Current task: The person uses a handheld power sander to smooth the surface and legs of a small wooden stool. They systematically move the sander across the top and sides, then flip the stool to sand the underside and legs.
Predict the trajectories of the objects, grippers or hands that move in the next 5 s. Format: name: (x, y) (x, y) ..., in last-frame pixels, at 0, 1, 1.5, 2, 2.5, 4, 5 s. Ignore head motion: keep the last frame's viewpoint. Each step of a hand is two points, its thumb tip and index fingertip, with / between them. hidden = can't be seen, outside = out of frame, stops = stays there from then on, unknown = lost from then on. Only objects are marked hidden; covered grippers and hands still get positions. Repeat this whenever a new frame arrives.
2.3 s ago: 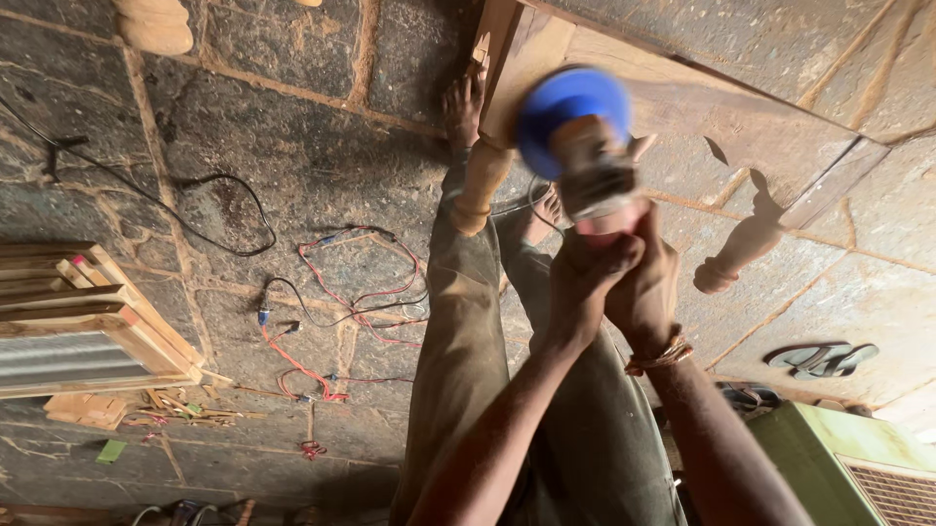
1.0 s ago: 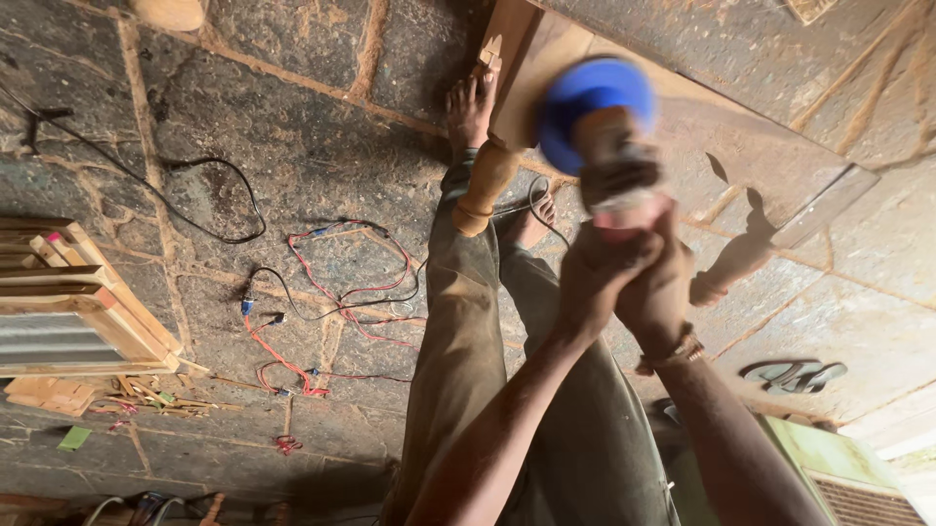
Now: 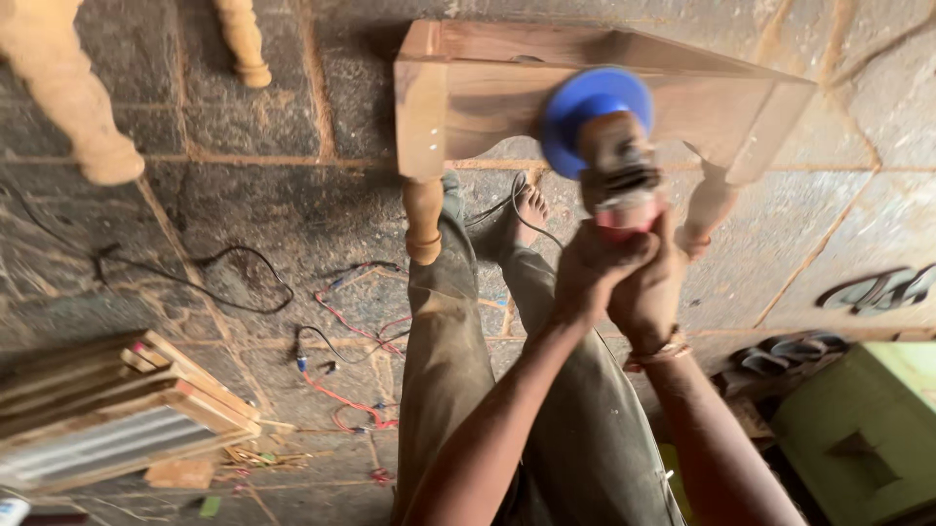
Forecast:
red power sander with blue disc: (617, 168) (658, 188) (543, 201) (702, 203) (716, 188) (658, 175) (715, 155)
left hand: (655, 238)/(654, 249) (681, 260)/(653, 240) (593, 266)/(591, 238) (699, 269)/(678, 260) (747, 259)/(701, 213) (684, 246)/(659, 215) (740, 226)/(705, 191)
right hand: (605, 234)/(643, 195) (635, 242)/(680, 220) (558, 262)/(572, 228) (687, 249)/(729, 226) (671, 233)/(717, 215) (653, 230)/(690, 197) (693, 211)/(732, 185)

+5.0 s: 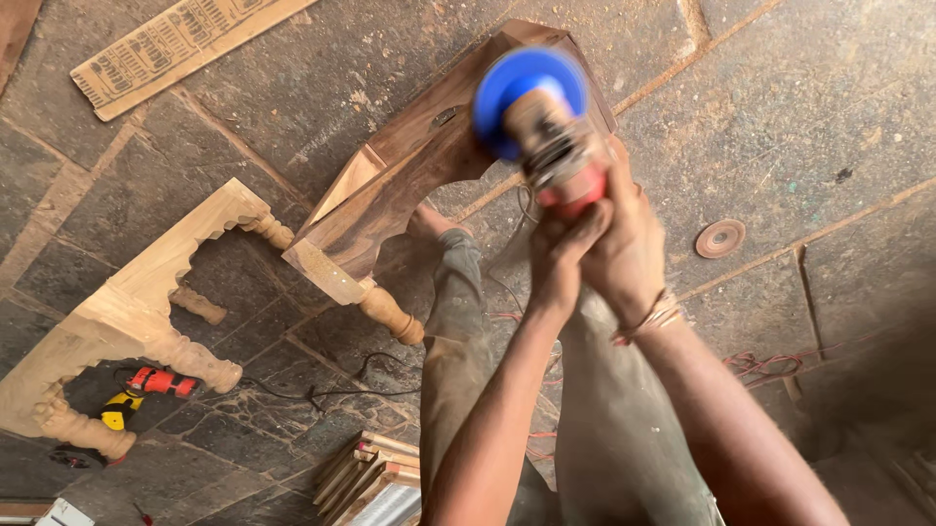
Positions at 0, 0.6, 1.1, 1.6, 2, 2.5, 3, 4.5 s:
red power sander with blue disc: (553, 149) (613, 186) (532, 217) (741, 167) (692, 151) (867, 67) outside (637, 121)
dark wooden stool with turned legs: (446, 146) (446, 146) (446, 146) (446, 146) (446, 146) (409, 190) (478, 152) (526, 165)
left hand: (599, 211)/(583, 177) (632, 260)/(616, 237) (570, 274)/(565, 248) (773, 245)/(742, 225) (741, 257)/(719, 237) (594, 221)/(554, 213) (631, 250)/(592, 230) (717, 121)/(700, 88)
right hand: (569, 207)/(598, 161) (582, 244)/(630, 215) (550, 268)/(590, 209) (704, 232)/(786, 172) (688, 253)/(738, 178) (816, 162)/(888, 88) (893, 106)/outside (695, 149)/(681, 111)

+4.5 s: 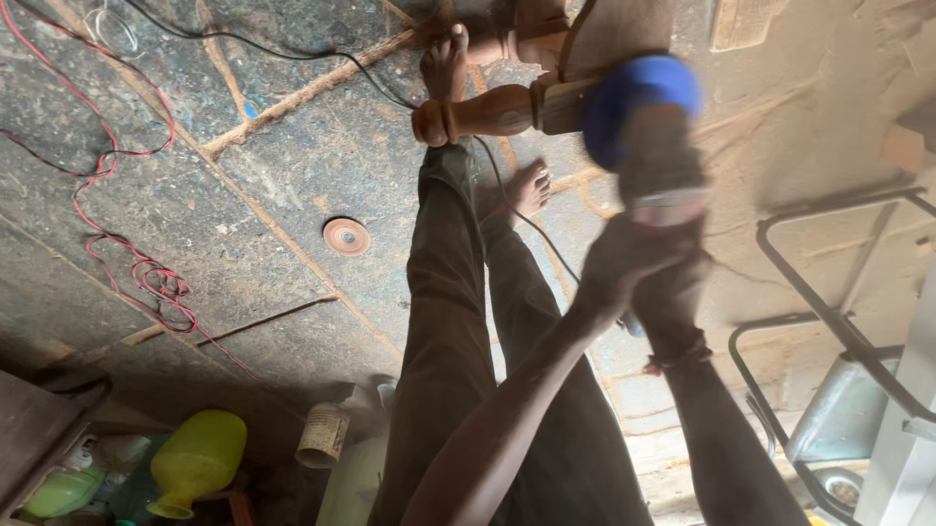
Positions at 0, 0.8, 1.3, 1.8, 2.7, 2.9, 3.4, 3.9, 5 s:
red power sander with blue disc: (658, 168) (614, 141) (646, 190) (665, 185) (677, 155) (718, 161) (706, 7) (692, 107) (665, 223)
left hand: (684, 243)/(675, 213) (655, 215)/(647, 185) (628, 272)/(625, 231) (642, 303)/(642, 263) (699, 234)/(691, 202) (720, 246)/(707, 225) (748, 64)/(724, 37) (718, 198)/(710, 165) (689, 294)/(684, 256)
right hand: (633, 224)/(667, 206) (626, 212)/(666, 191) (598, 171)/(635, 145) unknown

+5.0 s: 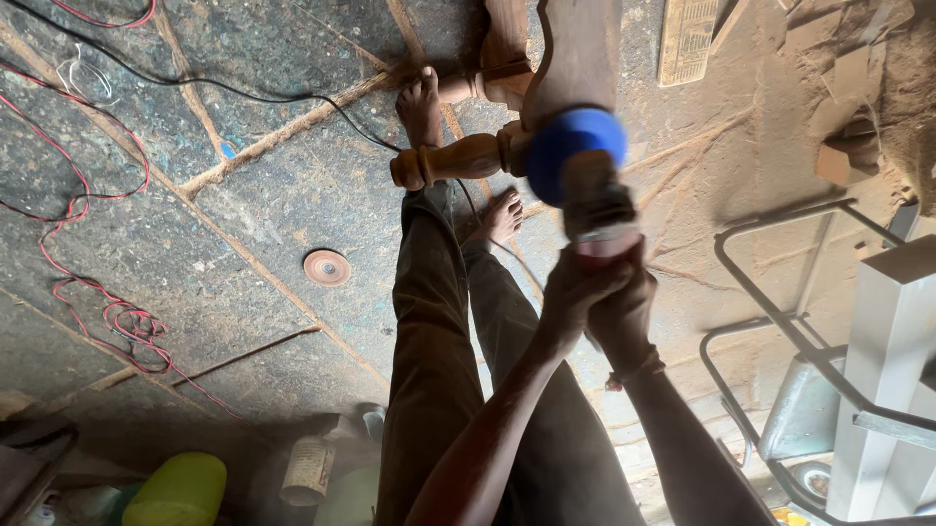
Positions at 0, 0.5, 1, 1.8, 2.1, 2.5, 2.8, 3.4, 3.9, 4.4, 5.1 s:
red power sander with blue disc: (597, 205) (652, 168) (594, 216) (598, 165) outside outside outside outside outside outside outside
left hand: (625, 270)/(617, 237) (663, 246)/(645, 224) (619, 280)/(614, 249) (629, 233)/(615, 199) (660, 96)/(638, 69) outside (687, 84)/(649, 63) outside outside outside outside
right hand: (583, 254)/(610, 239) (638, 255)/(632, 242) (576, 260)/(610, 244) (583, 218)/(620, 199) (604, 85)/(655, 63) outside (613, 50)/(672, 15) outside outside outside outside

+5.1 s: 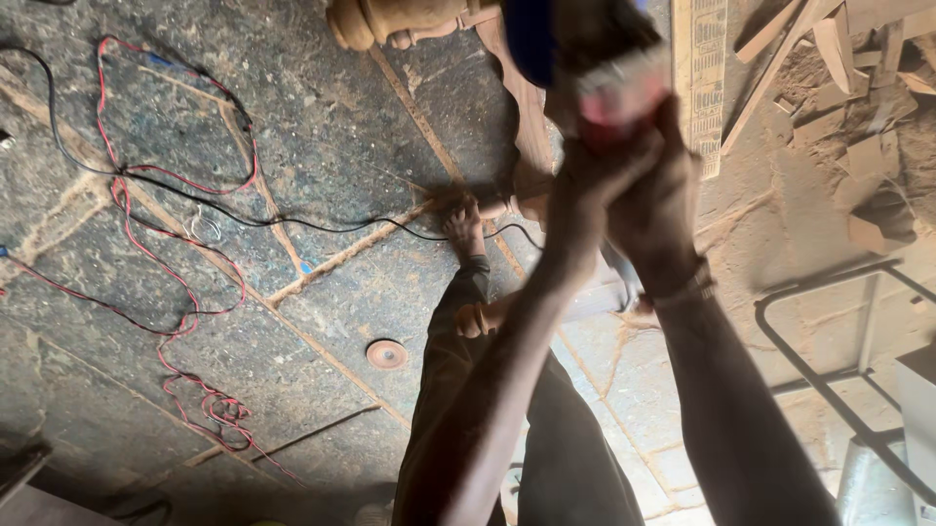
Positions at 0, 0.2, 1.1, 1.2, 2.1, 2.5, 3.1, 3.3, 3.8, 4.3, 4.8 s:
red power sander with blue disc: (608, 66) (565, 26) (602, 172) (614, 193) (596, 321) (606, 335) (614, 326) (633, 347) (666, 326) (776, 399) (773, 403)
left hand: (647, 154)/(643, 134) (609, 115)/(603, 93) (638, 247)/(622, 210) (644, 267)/(634, 238) (636, 397)/(628, 361) (639, 412)/(627, 361) (650, 412)/(647, 381) (648, 414)/(643, 381) (683, 396)/(674, 365) (606, 311)/(589, 257) (596, 298)/(594, 245)
right hand: (597, 132)/(630, 114) (565, 91)/(601, 67) (604, 228)/(632, 213) (606, 248)/(638, 234) (607, 374)/(624, 353) (609, 380)/(627, 360) (615, 378)/(628, 363) (616, 385)/(631, 370) (639, 366)/(666, 353) (726, 411)/(755, 400) (726, 421)/(753, 410)

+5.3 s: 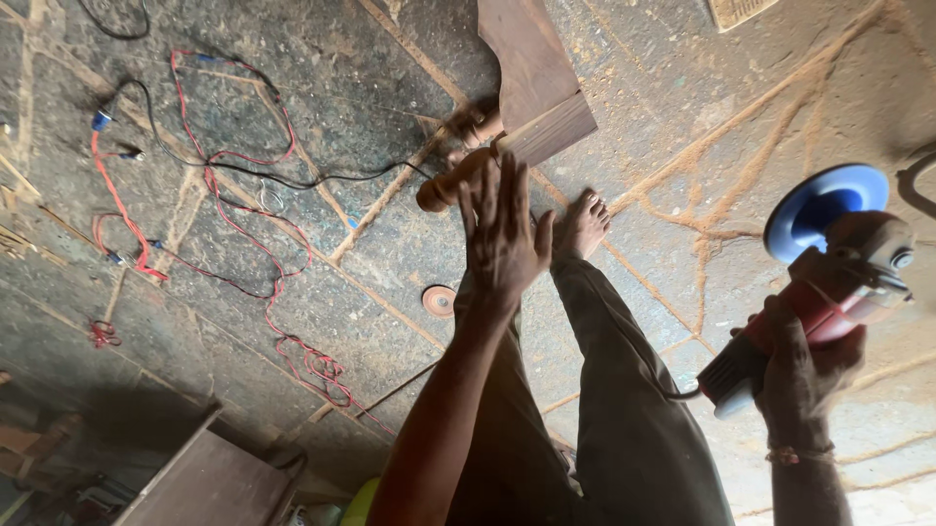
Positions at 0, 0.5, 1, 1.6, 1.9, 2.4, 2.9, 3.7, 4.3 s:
red power sander with blue disc: (841, 278) (827, 283) (807, 299) (795, 289) (810, 301) (872, 349) (856, 331) (856, 283) (537, 111)
dark wooden stool with turned legs: (526, 66) (526, 66) (526, 66) outside outside (682, 45) (575, 38) (592, 59) (592, 59)
left hand: (558, 206)/(522, 155) (505, 113)/(482, 92) outside (568, 197)/(517, 134) (530, 160)/(508, 118) (531, 37)/(509, 33) outside/(419, 26) (403, 93)/(384, 87) (576, 210)/(581, 189)
right hand: (773, 308)/(817, 292) (767, 316)/(804, 309) (744, 329)/(769, 327) (737, 311)/(763, 311) (753, 327)/(786, 320) (800, 361)/(832, 360) (779, 348)/(810, 347) (774, 315)/(817, 307) (533, 181)/(573, 119)

